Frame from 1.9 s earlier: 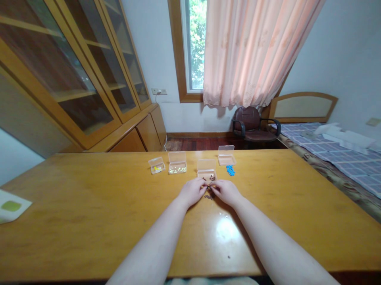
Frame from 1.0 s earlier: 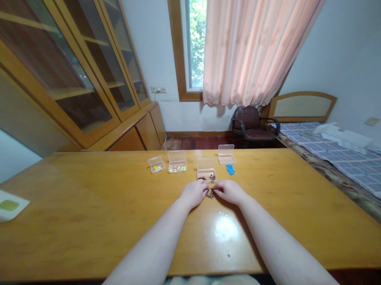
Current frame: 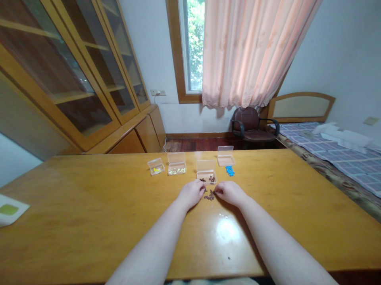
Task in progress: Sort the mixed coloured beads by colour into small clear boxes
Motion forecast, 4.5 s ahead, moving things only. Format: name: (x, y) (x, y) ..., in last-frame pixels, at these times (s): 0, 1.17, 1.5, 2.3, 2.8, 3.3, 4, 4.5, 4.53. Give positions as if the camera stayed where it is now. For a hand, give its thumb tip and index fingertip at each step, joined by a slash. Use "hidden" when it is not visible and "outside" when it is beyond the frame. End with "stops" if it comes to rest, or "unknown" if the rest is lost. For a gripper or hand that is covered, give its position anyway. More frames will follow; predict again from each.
right hand: (217, 192)/(215, 194) (217, 191)/(215, 192) (217, 191)/(216, 193) (217, 192)/(216, 193) (218, 189)/(217, 189) (219, 192)/(217, 193) (215, 181)/(212, 179) (214, 193)/(209, 193) (214, 192)/(210, 193)

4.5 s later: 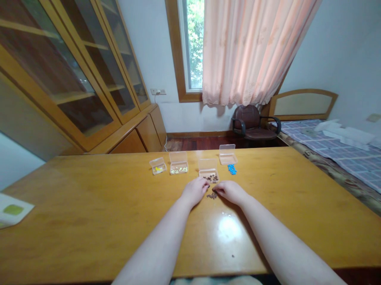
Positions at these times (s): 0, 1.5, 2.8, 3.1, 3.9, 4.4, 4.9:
left hand: (207, 186)/(209, 186) (206, 190)/(206, 193) (201, 188)/(202, 188) (204, 184)/(207, 178) (205, 196)/(204, 195) (206, 190)/(205, 190) (206, 186)/(205, 185)
right hand: (217, 191)/(212, 192) (215, 193)/(214, 195) (214, 188)/(214, 190) (217, 183)/(215, 183) (216, 192)/(213, 192) stops

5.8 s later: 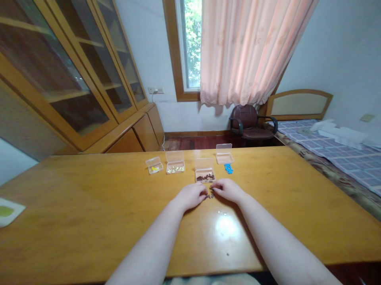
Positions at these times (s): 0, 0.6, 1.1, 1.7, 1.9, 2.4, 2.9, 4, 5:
left hand: (205, 196)/(207, 196) (204, 192)/(204, 194) (205, 191)/(204, 193) (198, 178)/(200, 177) (199, 180)/(202, 178) (208, 197)/(210, 197) (205, 193)/(207, 193) (202, 190)/(203, 191) (205, 187)/(204, 188)

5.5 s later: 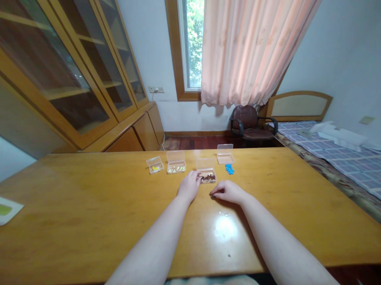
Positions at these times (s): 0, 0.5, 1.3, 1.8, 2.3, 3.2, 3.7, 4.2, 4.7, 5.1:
clear plastic box with brown beads: (207, 173) (207, 173) (205, 172) (201, 167) stops
clear plastic box for blue beads: (226, 157) (226, 157) (226, 157) (226, 157) (226, 157) (229, 163) (228, 163) (230, 168) (230, 173) (230, 174)
pile of blue beads: (230, 169) (230, 169) (230, 169) (230, 169) (229, 170) (231, 173) (231, 174) (231, 181) (232, 188) (232, 188)
left hand: (200, 178)/(201, 174) (206, 188)/(209, 179) (208, 192)/(210, 181) (204, 187)/(204, 174) (207, 183)/(203, 170) (204, 182)/(201, 171) (203, 183)/(201, 172) (202, 182)/(200, 172) (202, 183)/(201, 172) (227, 193)/(228, 179)
right hand: (215, 195)/(210, 195) (213, 196)/(210, 198) (217, 177)/(214, 176) (226, 168)/(228, 159) (231, 172)/(230, 165) (237, 170)/(231, 169) (237, 170)/(231, 168) (237, 178)/(231, 176) (240, 183)/(233, 176) (245, 181)/(239, 177)

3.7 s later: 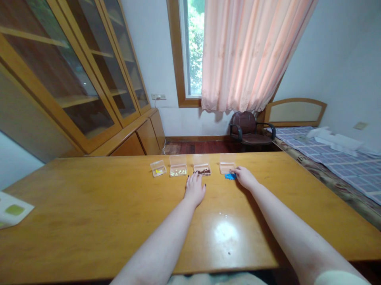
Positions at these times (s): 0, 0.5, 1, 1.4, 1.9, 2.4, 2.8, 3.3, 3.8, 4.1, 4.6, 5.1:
clear plastic box for blue beads: (227, 166) (229, 171) (229, 176) stops
pile of blue beads: (230, 177) (231, 184) (231, 190) stops
left hand: (204, 185)/(202, 175) (203, 185)/(201, 175) (203, 185)/(201, 175) (227, 195)/(227, 182) (222, 189)/(226, 185) (220, 188)/(224, 182) (224, 192)/(222, 190) (223, 191)/(222, 190) (223, 183)/(222, 184) (225, 181)/(225, 178) (217, 183)/(219, 182) (221, 185)/(220, 186)
right hand: (236, 173)/(230, 172) (236, 181)/(230, 179) (239, 185)/(233, 179) (243, 183)/(238, 180) (241, 191)/(238, 190) (241, 190)/(238, 191) (241, 189)/(239, 191) (241, 189)/(240, 190) (242, 188)/(241, 191) (240, 188)/(239, 191) (236, 178)/(235, 180) (231, 184)/(231, 186)

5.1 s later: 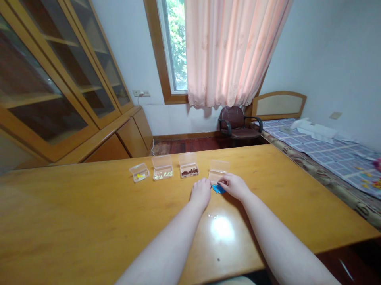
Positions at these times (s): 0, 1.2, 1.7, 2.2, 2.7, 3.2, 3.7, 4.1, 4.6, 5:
left hand: (210, 185)/(209, 186) (208, 180)/(209, 180) (208, 181)/(211, 177) (212, 185)/(212, 187) (211, 185)/(210, 186) (213, 182)/(213, 182) (214, 187)/(214, 188) (214, 187)/(214, 188) (211, 183)/(213, 183) (214, 187)/(213, 188)

